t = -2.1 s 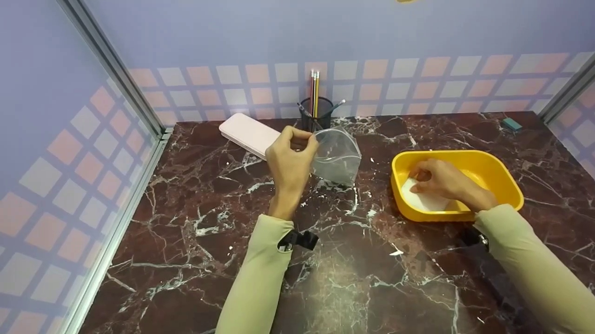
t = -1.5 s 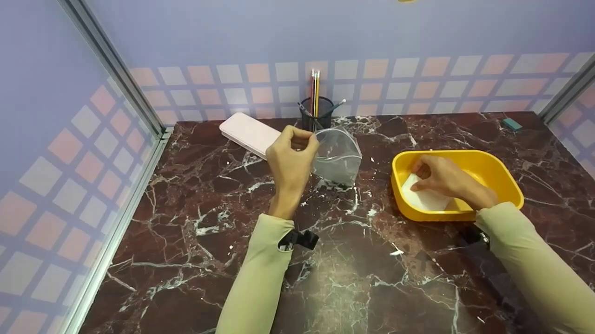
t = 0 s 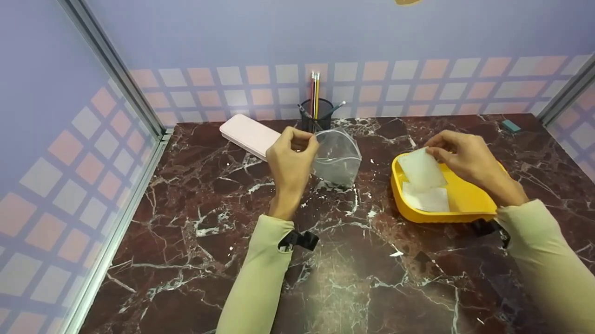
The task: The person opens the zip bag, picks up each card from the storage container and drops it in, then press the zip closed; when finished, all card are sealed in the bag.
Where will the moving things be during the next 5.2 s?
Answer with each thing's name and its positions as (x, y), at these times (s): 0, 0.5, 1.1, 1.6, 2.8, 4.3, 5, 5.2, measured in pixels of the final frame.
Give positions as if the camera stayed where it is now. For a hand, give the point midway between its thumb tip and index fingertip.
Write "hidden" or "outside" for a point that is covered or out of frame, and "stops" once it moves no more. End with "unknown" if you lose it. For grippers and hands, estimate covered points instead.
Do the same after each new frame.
white square card: (422, 171) (406, 143) (377, 123) (353, 126) (336, 152) (336, 170) hidden hidden
right hand: (423, 147) (421, 124) (409, 114) (383, 120) (357, 138) (363, 145) (395, 160) (403, 165)

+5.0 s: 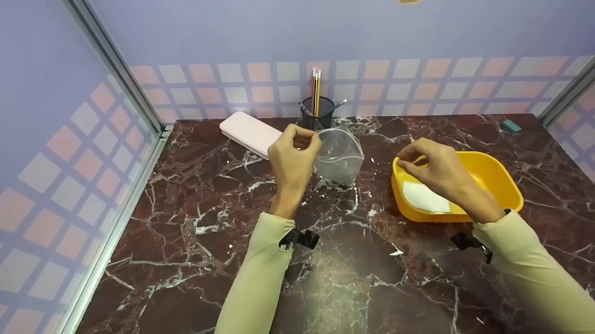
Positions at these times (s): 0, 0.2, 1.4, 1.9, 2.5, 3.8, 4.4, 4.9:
white square card: (426, 197) (426, 197) (426, 197) (429, 195) (434, 193) (411, 149) (388, 126) (357, 124)
right hand: (396, 159) (404, 164) (411, 188) (412, 185) (412, 178) (419, 132) (411, 118) (388, 115)

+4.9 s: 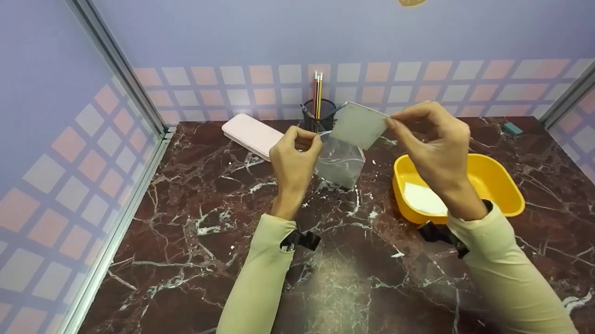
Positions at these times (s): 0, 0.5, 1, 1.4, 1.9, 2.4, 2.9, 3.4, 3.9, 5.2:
white square card: (359, 126) (348, 134) (341, 147) (340, 155) (339, 161) (339, 171) hidden hidden hidden hidden
right hand: (390, 118) (370, 125) (361, 136) (359, 141) (357, 146) (358, 147) (378, 147) (401, 155) (409, 163) (407, 187)

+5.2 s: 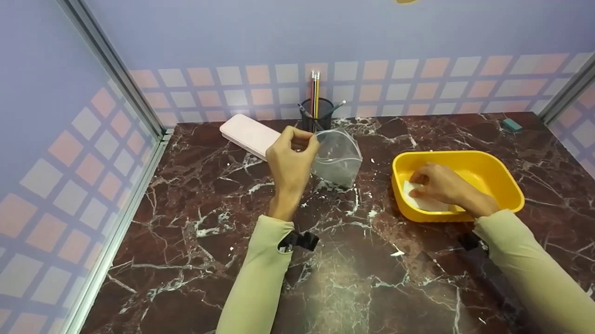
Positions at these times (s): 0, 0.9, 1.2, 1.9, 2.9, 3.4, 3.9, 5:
white square card: (425, 197) (425, 191) (426, 182) hidden (359, 126) (343, 129) (342, 141) (336, 169)
right hand: (406, 185) (411, 169) (414, 155) (418, 132) (391, 117) (372, 120) (361, 130) (355, 144)

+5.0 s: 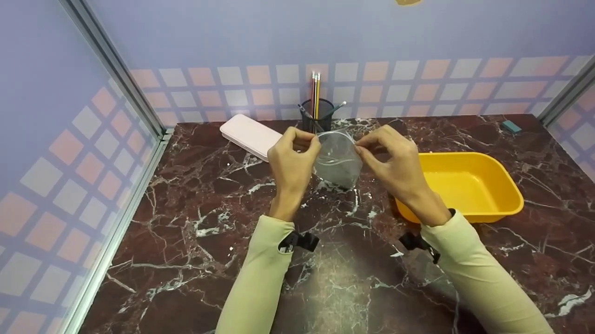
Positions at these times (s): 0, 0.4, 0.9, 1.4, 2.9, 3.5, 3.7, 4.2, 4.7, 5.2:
clear plastic zip bag: (337, 161) (337, 161) (338, 161) (345, 165) (351, 165) (355, 176) (355, 177) (355, 178) stops
left hand: (310, 135) (309, 135) (312, 135) (319, 134) (327, 136) (350, 149) (353, 150) (354, 152) (356, 153) (359, 152)
right hand: (355, 145) (352, 150) (353, 155) (365, 147) (384, 134) (363, 150) (363, 152) (361, 154) (363, 156) (366, 153)

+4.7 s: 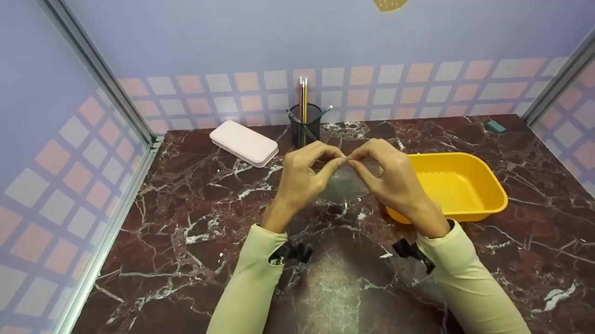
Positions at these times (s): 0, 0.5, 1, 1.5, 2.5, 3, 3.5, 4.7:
clear plastic zip bag: (342, 182) (344, 183) (344, 184) (340, 182) (328, 176) (323, 171) stops
left hand: (340, 156) (343, 155) (342, 154) (337, 151) (320, 142) (308, 136) (301, 133) (298, 133)
right hand: (348, 158) (351, 156) (349, 156) (349, 157) (352, 156) (356, 154) (358, 153) (363, 151)

